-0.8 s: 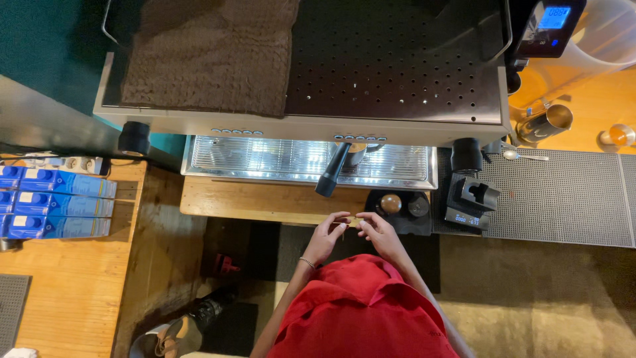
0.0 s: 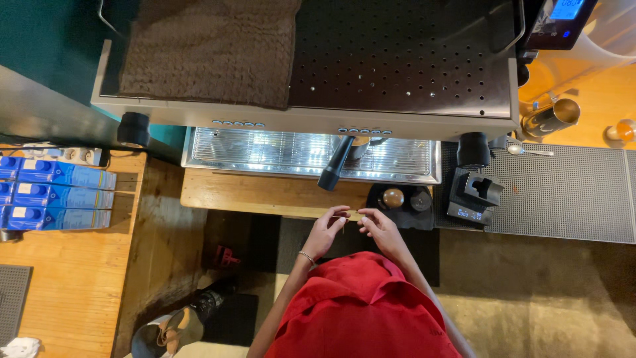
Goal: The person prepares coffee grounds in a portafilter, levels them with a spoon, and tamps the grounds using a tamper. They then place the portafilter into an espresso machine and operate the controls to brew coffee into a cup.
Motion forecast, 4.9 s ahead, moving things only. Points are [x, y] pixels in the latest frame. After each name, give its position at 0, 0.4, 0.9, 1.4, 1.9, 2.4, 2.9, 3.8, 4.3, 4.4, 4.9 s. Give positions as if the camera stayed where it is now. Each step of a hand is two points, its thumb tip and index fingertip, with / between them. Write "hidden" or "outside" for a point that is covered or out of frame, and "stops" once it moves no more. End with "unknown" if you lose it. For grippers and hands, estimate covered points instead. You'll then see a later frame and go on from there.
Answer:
dark coffee cup: [359, 148] [359, 148] [359, 148] [359, 148] [359, 148] [359, 148] [359, 148] [359, 148] [359, 145] [359, 146] [335, 144]
left hand: [344, 219]/[349, 208] [343, 221]/[348, 210] [345, 222]/[350, 212] [345, 223]/[349, 212] [345, 226]/[350, 215] [345, 226]/[349, 215] [343, 221]/[348, 210] [351, 172]/[323, 145] [367, 156]/[339, 127] [365, 156]/[338, 129] [355, 157]/[321, 129]
right hand: [363, 219]/[358, 212] [364, 220]/[359, 213] [363, 221]/[358, 214] [363, 221]/[358, 213] [363, 224]/[358, 216] [361, 224]/[356, 216] [364, 222]/[359, 214] [369, 202]/[363, 194] [371, 203]/[366, 195] [370, 203]/[365, 195] [363, 201]/[358, 193]

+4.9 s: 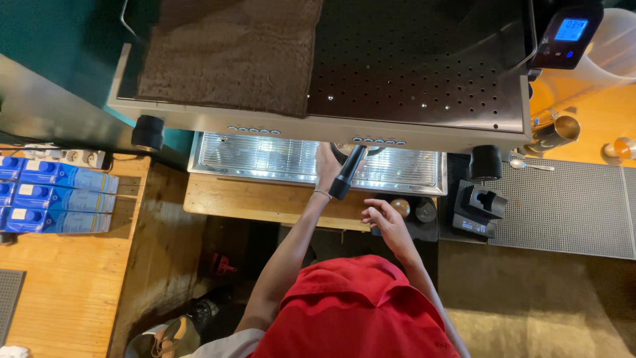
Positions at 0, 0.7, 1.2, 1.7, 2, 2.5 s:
dark coffee cup: [344, 152] [304, 150] [302, 150] [305, 150] stops
black-handled portafilter: [349, 171] [349, 171] [349, 166] [344, 169] [345, 169] [322, 159]
left hand: [363, 165]/[330, 136] [320, 162]/[285, 136] [321, 167]/[282, 138] [313, 167]/[286, 139] [315, 169]/[291, 142] [310, 174]/[291, 145]
right hand: [371, 209]/[365, 201] [357, 203]/[352, 195] [365, 152]/[336, 158] [365, 147]/[341, 160] [361, 147]/[341, 162] [339, 138]/[329, 148]

